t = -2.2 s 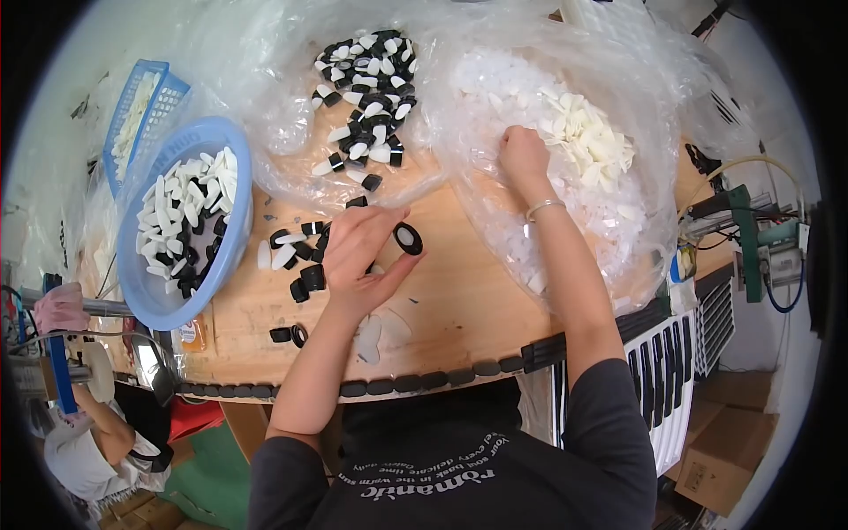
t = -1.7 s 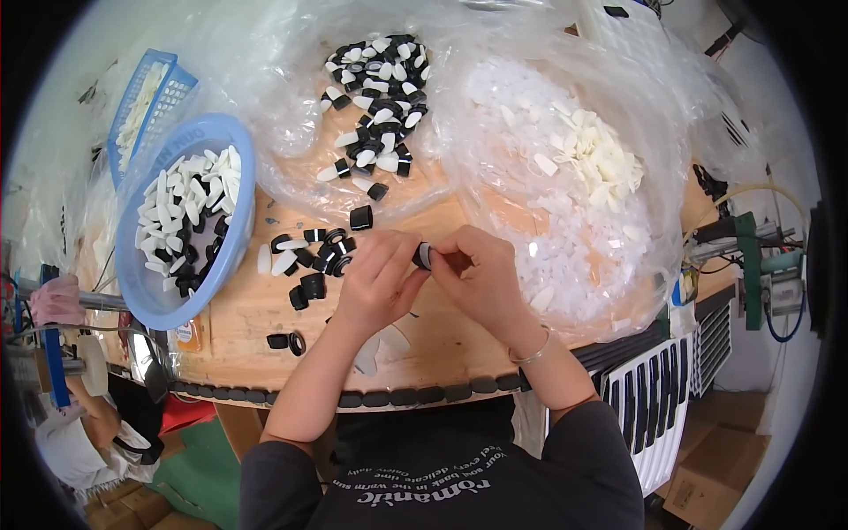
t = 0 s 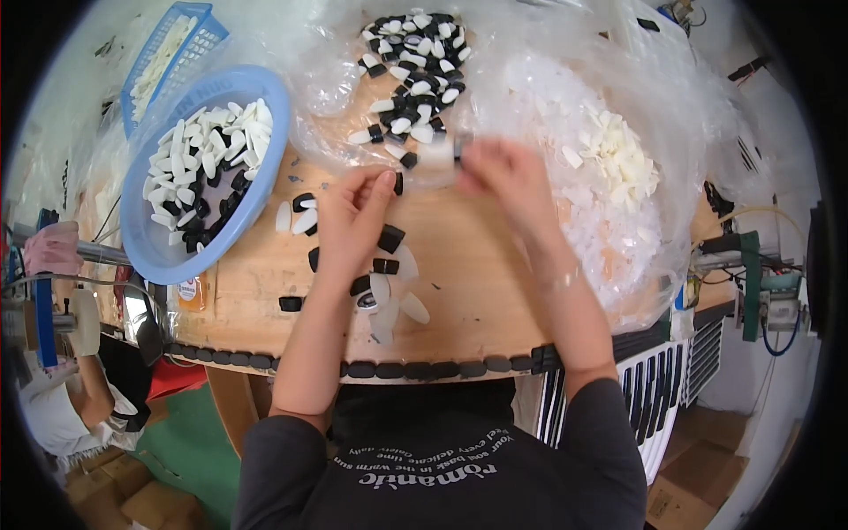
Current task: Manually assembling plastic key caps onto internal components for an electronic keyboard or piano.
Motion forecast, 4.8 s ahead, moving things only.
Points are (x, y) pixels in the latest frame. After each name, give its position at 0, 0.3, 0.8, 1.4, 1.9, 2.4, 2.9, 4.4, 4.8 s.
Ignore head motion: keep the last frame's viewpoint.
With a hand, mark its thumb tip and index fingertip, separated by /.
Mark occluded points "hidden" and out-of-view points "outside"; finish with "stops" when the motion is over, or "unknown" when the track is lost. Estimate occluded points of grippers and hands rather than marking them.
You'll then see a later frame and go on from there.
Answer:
black oval cap: (391, 238) (388, 243) (405, 234) (451, 227) (460, 214) (456, 219) (460, 216) (456, 225) (463, 228)
white pointed plastic tip: hidden hidden (439, 231) (462, 237) (481, 227) (479, 230) (481, 228) (453, 228) (458, 230)
left hand: (407, 196)/(410, 189) (373, 248)/(402, 229) (398, 253)/(418, 221) (437, 245)/(456, 207) (447, 238)/(452, 199) (438, 229)/(439, 217) (436, 231)/(439, 216) (436, 235)/(441, 222) (443, 239)/(448, 232)
right hand: (461, 168)/(458, 160) (459, 192)/(467, 178) (437, 243)/(445, 234) (455, 238)/(455, 231) (459, 229)/(454, 215) (458, 234)/(454, 219) (458, 231)/(455, 212) (459, 241)/(470, 229) (459, 244)/(474, 230)

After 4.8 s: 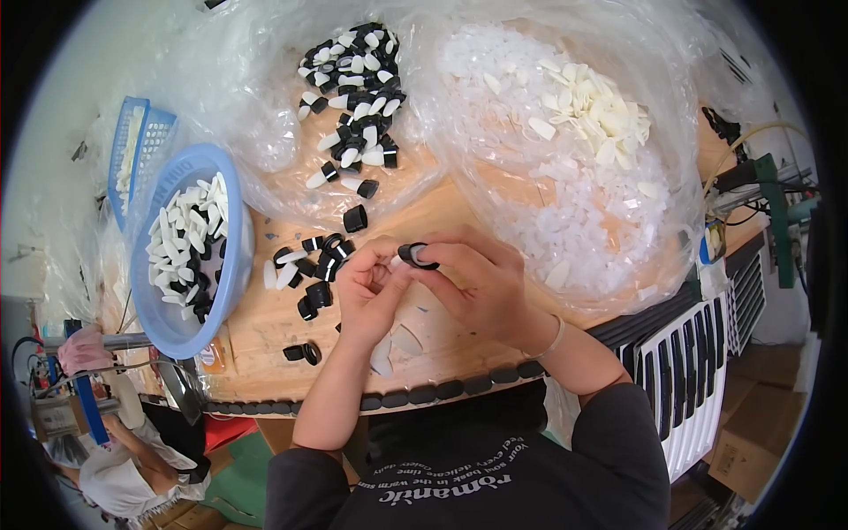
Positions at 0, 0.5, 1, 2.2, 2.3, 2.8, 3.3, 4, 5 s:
black oval cap: (415, 254) (416, 257) (380, 241) (429, 250) (433, 242) (429, 255) (431, 256) (428, 254) (424, 265)
white pointed plastic tip: (417, 254) (417, 257) (380, 241) (414, 264) (415, 257) (406, 263) (430, 256) (428, 254) (425, 265)
left hand: (410, 265)/(411, 257) (405, 268)/(404, 250) (388, 256)/(371, 223) (429, 263)/(419, 232) (430, 261)/(421, 229) (406, 260)/(408, 251) (427, 270)/(418, 232) (421, 267)/(415, 245) (428, 275)/(422, 251)
right hand: (419, 271)/(425, 255) (418, 273)/(426, 258) (481, 203)/(485, 187) (450, 244)/(449, 220) (435, 261)/(430, 233) (430, 274)/(427, 241) (429, 272)/(430, 237) (517, 194)/(504, 183) (441, 268)/(445, 261)

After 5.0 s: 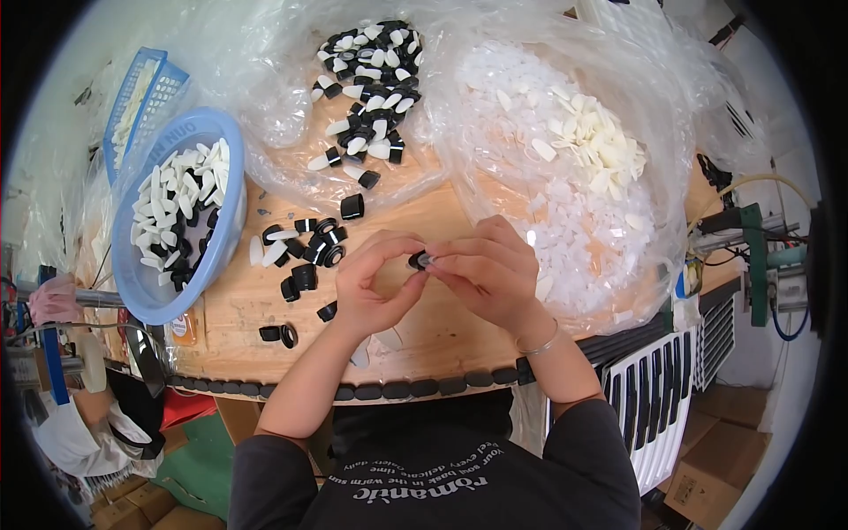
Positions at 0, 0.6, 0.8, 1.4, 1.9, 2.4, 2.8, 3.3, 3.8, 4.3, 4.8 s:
black oval cap: (420, 260) (421, 263) (424, 268) (432, 233) (380, 233) (392, 237) (414, 252) (422, 262) (429, 217) (425, 230) hidden
white pointed plastic tip: (421, 260) hidden hidden hidden (379, 232) (389, 235) (395, 233) (402, 230) (408, 227) (402, 237) hidden
left hand: (420, 271)/(420, 246) (415, 270)/(422, 249) (417, 274)/(428, 255) (425, 253)/(423, 224) (391, 247)/(378, 206) (394, 250)/(385, 213) (409, 262)/(409, 230) (422, 273)/(425, 235) (408, 240)/(400, 222) (379, 230)/(378, 230) (356, 220)/(343, 200)
right hand: (436, 265)/(443, 257) (430, 266)/(421, 245) (429, 271)/(422, 253) (432, 239)/(428, 228) (482, 153)/(482, 158) (488, 163)/(490, 167) (428, 249)/(437, 254) (424, 255)/(415, 243) (435, 229)/(430, 201) (427, 228)/(423, 219) (555, 115)/(558, 108)

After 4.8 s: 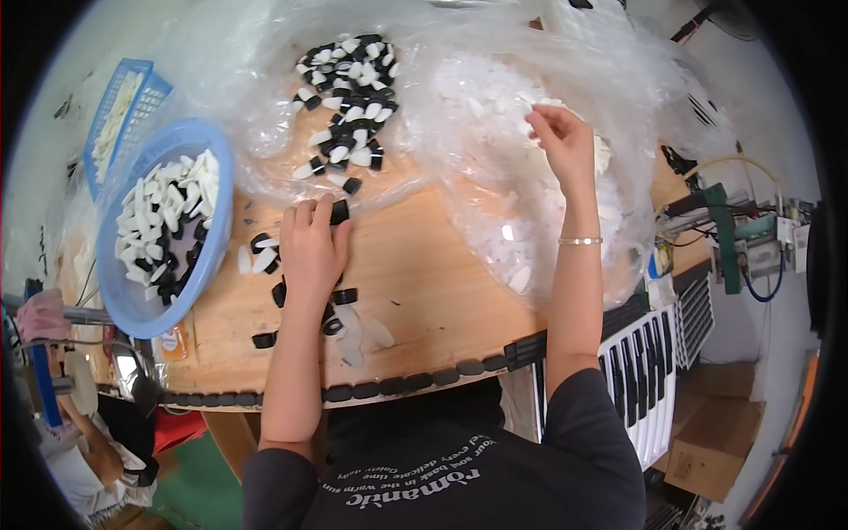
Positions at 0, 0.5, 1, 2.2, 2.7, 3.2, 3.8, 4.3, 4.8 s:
black oval cap: (339, 212) (348, 211) (401, 256) (404, 235) (404, 229) (399, 238) (399, 245) (398, 246) (404, 241)
white pointed plastic tip: hidden hidden (454, 175) (425, 237) (425, 229) (404, 239) stops
left hand: (343, 224)/(331, 204) (343, 222)/(343, 204) (396, 264)/(399, 246) (395, 248)/(389, 230) (382, 241)/(384, 236) (389, 246)/(390, 234) (382, 251)/(389, 240) (379, 256)/(383, 240) (395, 249)/(391, 219)
right hand: (527, 118)/(529, 111) (526, 157)/(525, 149) (469, 185)/(463, 169) (409, 251)/(398, 237) (412, 240)/(415, 217) (406, 249)/(418, 232) (407, 257)/(410, 239) stops

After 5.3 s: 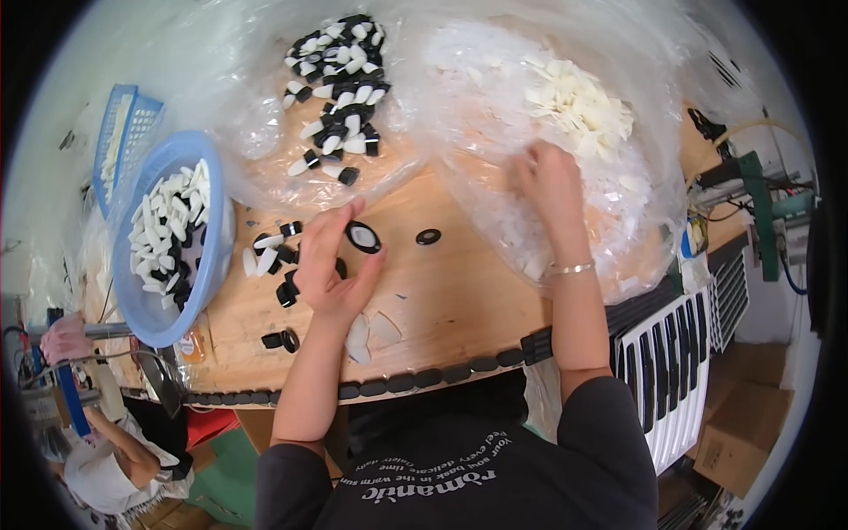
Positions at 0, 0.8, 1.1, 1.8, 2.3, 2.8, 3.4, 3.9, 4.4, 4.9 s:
black oval cap: (363, 237) (396, 231) (399, 233) (394, 238) (400, 240) (354, 212) (362, 215) (370, 217) (376, 218) (383, 215)
white pointed plastic tip: (363, 237) (396, 231) (399, 233) (393, 238) (371, 225) (352, 213) (361, 215) (368, 217) (375, 219) (381, 215)
flat black oval ring: (428, 237) (428, 237) hidden hidden hidden (423, 241) (414, 266) stops
left hand: (379, 243)/(348, 204) (404, 243)/(381, 208) (408, 245)/(386, 211) (398, 246)/(377, 209) (402, 246)/(393, 215) (368, 225)/(345, 193) unknown
right hand: (517, 167)/(524, 161) (427, 212)/(440, 199) (414, 226)/(428, 219) (404, 235)/(396, 220) (397, 239)/(389, 227) (431, 247)/(420, 234) (513, 123)/(511, 117) (522, 140)/(516, 136) (509, 138)/(505, 129) (516, 120)/(508, 112)

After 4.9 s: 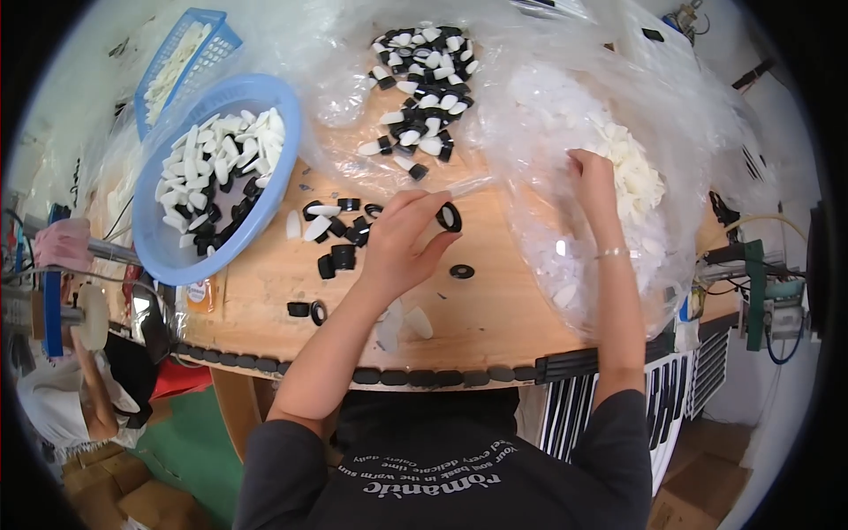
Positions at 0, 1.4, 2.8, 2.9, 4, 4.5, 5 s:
black oval cap: (449, 216) (449, 229) (453, 263) (452, 264) (466, 231) (479, 216) (460, 148)
white pointed plastic tip: (448, 216) hidden hidden hidden (446, 242) (459, 225) (440, 164)
left hand: (445, 234)/(445, 197) (443, 234)/(444, 215) (458, 278)/(457, 251) (459, 278)/(457, 252) (460, 245)/(461, 224) (443, 229)/(445, 236) (427, 224)/(417, 216)
right hand: (566, 165)/(561, 156) (474, 235)/(468, 209) (459, 253)/(446, 248) (459, 253)/(446, 249) (462, 249)/(463, 216) (480, 224)/(477, 210) (457, 165)/(466, 151)

